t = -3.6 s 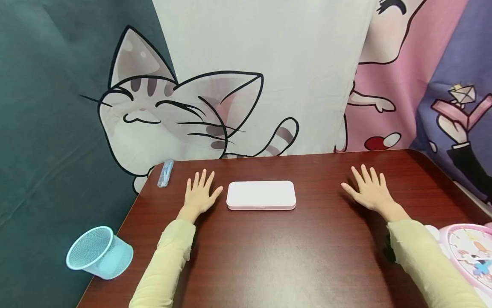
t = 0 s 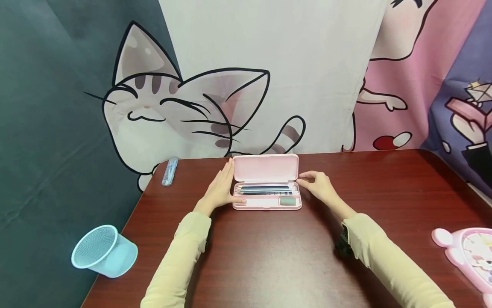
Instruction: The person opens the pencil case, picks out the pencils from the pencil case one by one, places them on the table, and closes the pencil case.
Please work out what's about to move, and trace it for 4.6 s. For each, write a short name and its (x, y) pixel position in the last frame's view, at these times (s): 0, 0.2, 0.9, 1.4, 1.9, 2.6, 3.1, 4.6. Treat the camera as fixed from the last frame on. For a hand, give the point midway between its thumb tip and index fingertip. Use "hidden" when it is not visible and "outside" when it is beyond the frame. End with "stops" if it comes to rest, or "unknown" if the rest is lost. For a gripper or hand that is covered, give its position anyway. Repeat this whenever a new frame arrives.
dark blue pencil: hidden hidden (267, 185) (301, 173) (332, 177) stops
right hand: (299, 179) (292, 186) (291, 185) (324, 172) (357, 180) (353, 179) (354, 177) (305, 178)

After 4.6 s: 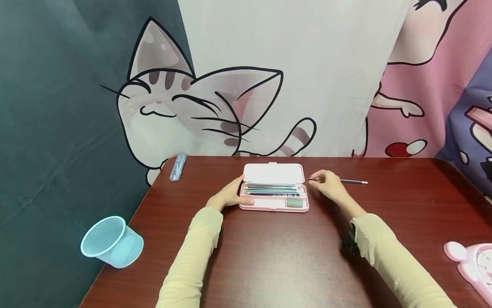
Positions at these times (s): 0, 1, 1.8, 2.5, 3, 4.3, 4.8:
teal pencil: hidden hidden (299, 178) (339, 182) (340, 182) (345, 183) (345, 183)
right hand: (313, 180) (290, 193) (319, 180) (362, 186) (359, 182) (295, 192) (296, 191)

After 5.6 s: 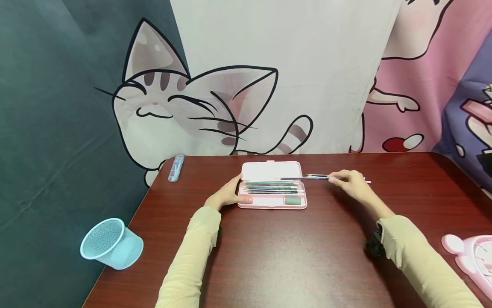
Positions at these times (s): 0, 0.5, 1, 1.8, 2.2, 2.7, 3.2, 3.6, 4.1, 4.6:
blue striped pencil: (304, 179) (338, 179) (341, 181) stops
right hand: (330, 179) (365, 181) (367, 184) (368, 182) (365, 181) (350, 177) (308, 184) (294, 192) (293, 195) (296, 187)

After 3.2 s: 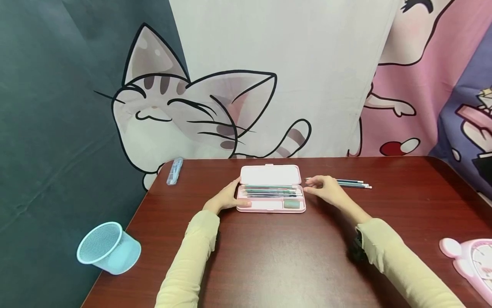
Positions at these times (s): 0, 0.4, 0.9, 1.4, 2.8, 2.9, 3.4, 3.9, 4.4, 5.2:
blue striped pencil: hidden hidden hidden (277, 192) (335, 185) stops
right hand: (307, 187) (292, 195) (291, 198) (295, 190) (359, 189) (359, 189) (354, 185) (314, 183) (289, 190) (296, 183)

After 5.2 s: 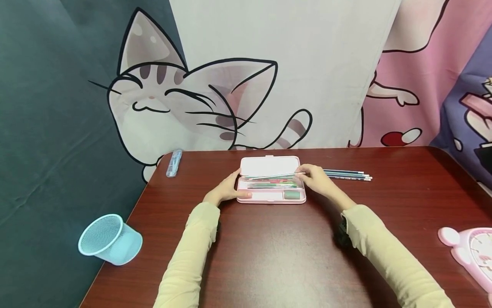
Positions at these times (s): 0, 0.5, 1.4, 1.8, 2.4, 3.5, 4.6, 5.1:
teal pencil: (274, 177) (306, 174) (337, 178) stops
teal pencil: hidden hidden hidden hidden hidden (267, 177) (316, 174) (337, 182)
right hand: (297, 175) (325, 175) (358, 180) (353, 178) (303, 175) (287, 178) (342, 177) (363, 184)

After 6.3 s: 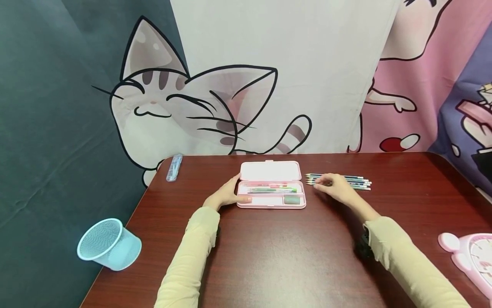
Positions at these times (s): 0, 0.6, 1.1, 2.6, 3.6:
blue striped pencil: hidden (273, 192) (279, 190) (336, 187) (341, 190)
right hand: (316, 186) (291, 194) (295, 188) (360, 190) (300, 183)

